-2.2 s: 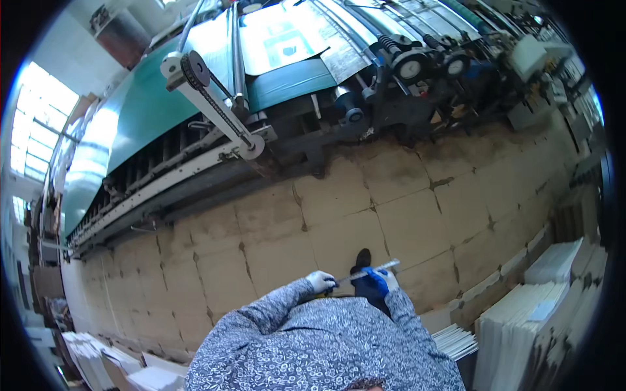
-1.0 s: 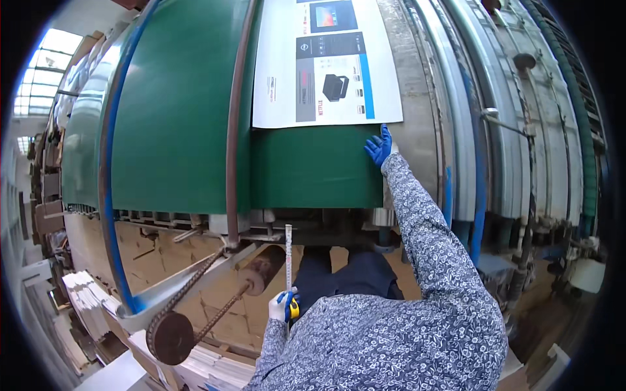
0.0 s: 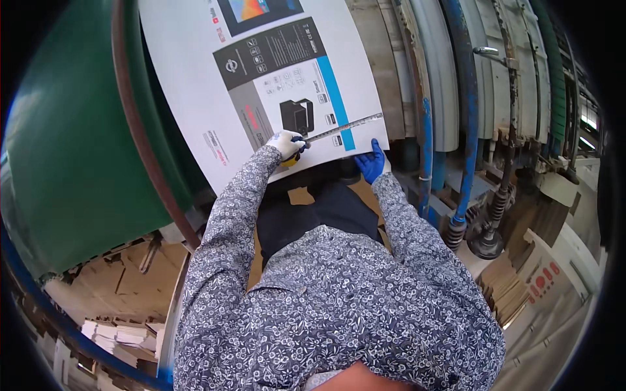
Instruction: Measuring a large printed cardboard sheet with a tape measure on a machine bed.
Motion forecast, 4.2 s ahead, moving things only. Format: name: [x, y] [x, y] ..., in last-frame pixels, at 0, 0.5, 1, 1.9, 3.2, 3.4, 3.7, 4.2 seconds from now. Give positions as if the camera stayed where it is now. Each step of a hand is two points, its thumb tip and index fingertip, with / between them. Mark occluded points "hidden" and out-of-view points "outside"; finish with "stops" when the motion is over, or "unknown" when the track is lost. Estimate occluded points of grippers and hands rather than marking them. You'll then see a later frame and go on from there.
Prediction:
yellow tape measure: [291, 159] [293, 177] [297, 175] [282, 172] [235, 202] stops
large printed cardboard sheet: [264, 64] [265, 86] [270, 110] stops
left hand: [301, 142]/[303, 144] [303, 164]/[301, 162] [301, 166]/[296, 160] [283, 167]/[280, 166] [233, 199]/[232, 194] stops
right hand: [374, 141]/[368, 139] [367, 158]/[368, 152] [364, 155]/[364, 144] [392, 144]/[386, 139] [404, 139]/[399, 133] [404, 139]/[399, 134] [404, 139]/[399, 133] [400, 142]/[396, 138]

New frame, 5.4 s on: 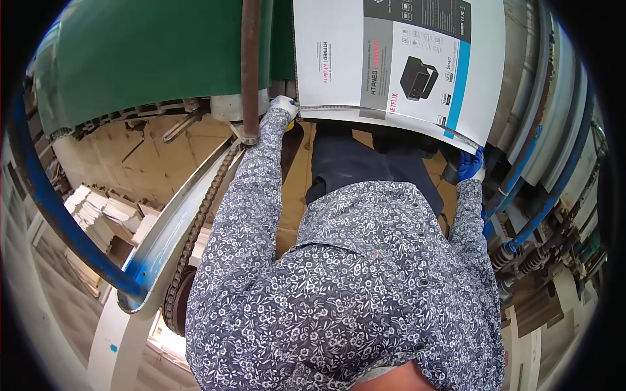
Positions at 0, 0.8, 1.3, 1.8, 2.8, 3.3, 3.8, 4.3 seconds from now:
right hand: [478, 150]/[477, 144] [430, 124]/[429, 124] [418, 125]/[418, 122] [413, 127]/[414, 122] [417, 121]/[419, 122] [419, 121]/[419, 122] unknown

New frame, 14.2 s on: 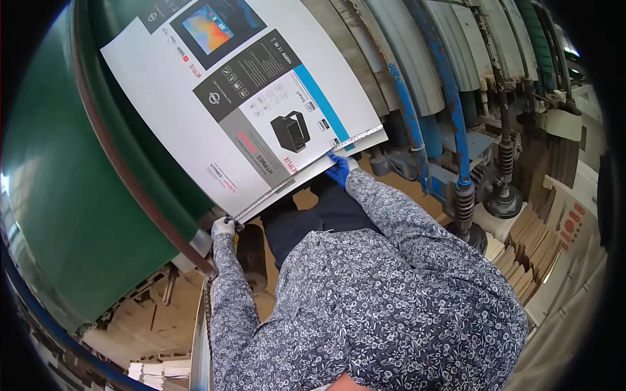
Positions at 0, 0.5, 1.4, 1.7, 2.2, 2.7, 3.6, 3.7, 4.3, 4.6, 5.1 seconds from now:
yellow tape measure: [233, 227] [234, 222] [236, 226] [225, 231] [178, 172] [165, 154] [163, 152] [164, 152] [166, 153] [160, 144] [162, 150]
left hand: [233, 221]/[233, 220] [234, 217]/[234, 219] [235, 220]/[233, 220] [227, 219]/[226, 218] [179, 163]/[177, 166] [163, 146]/[157, 151] [161, 143]/[156, 149] [160, 145]/[156, 150] [162, 138]/[156, 141] [159, 139]/[156, 146] [158, 142]/[154, 146]
right hand: [331, 153]/[331, 151] [368, 130]/[361, 137] [373, 131]/[371, 138] [362, 105]/[359, 106] [287, 21]/[284, 27] [284, 23]/[281, 30] [215, 91]/[206, 71] [214, 95]/[204, 75] [219, 99]/[209, 74] [222, 97]/[211, 73] unknown

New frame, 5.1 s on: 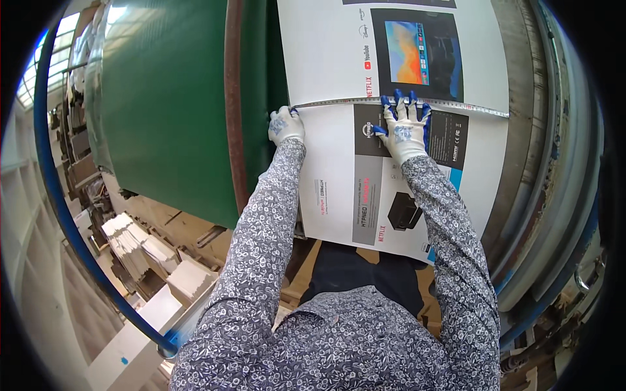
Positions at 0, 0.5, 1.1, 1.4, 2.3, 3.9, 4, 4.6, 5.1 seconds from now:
yellow tape measure: [292, 121] [290, 171] [310, 146] [339, 186] [326, 286] [248, 265] [245, 264] [191, 249] [169, 195]
large printed cardboard sheet: [395, 125] [395, 125] [395, 125] [404, 121] [401, 107] hidden hidden [187, 113] [208, 97]
left hand: [294, 112]/[287, 111] [290, 152]/[288, 146] [316, 138]/[317, 130] [345, 170]/[351, 170] [337, 276]/[347, 272] [251, 262]/[254, 260] [248, 261]/[251, 258] [187, 241]/[190, 236] [166, 186]/[171, 184]

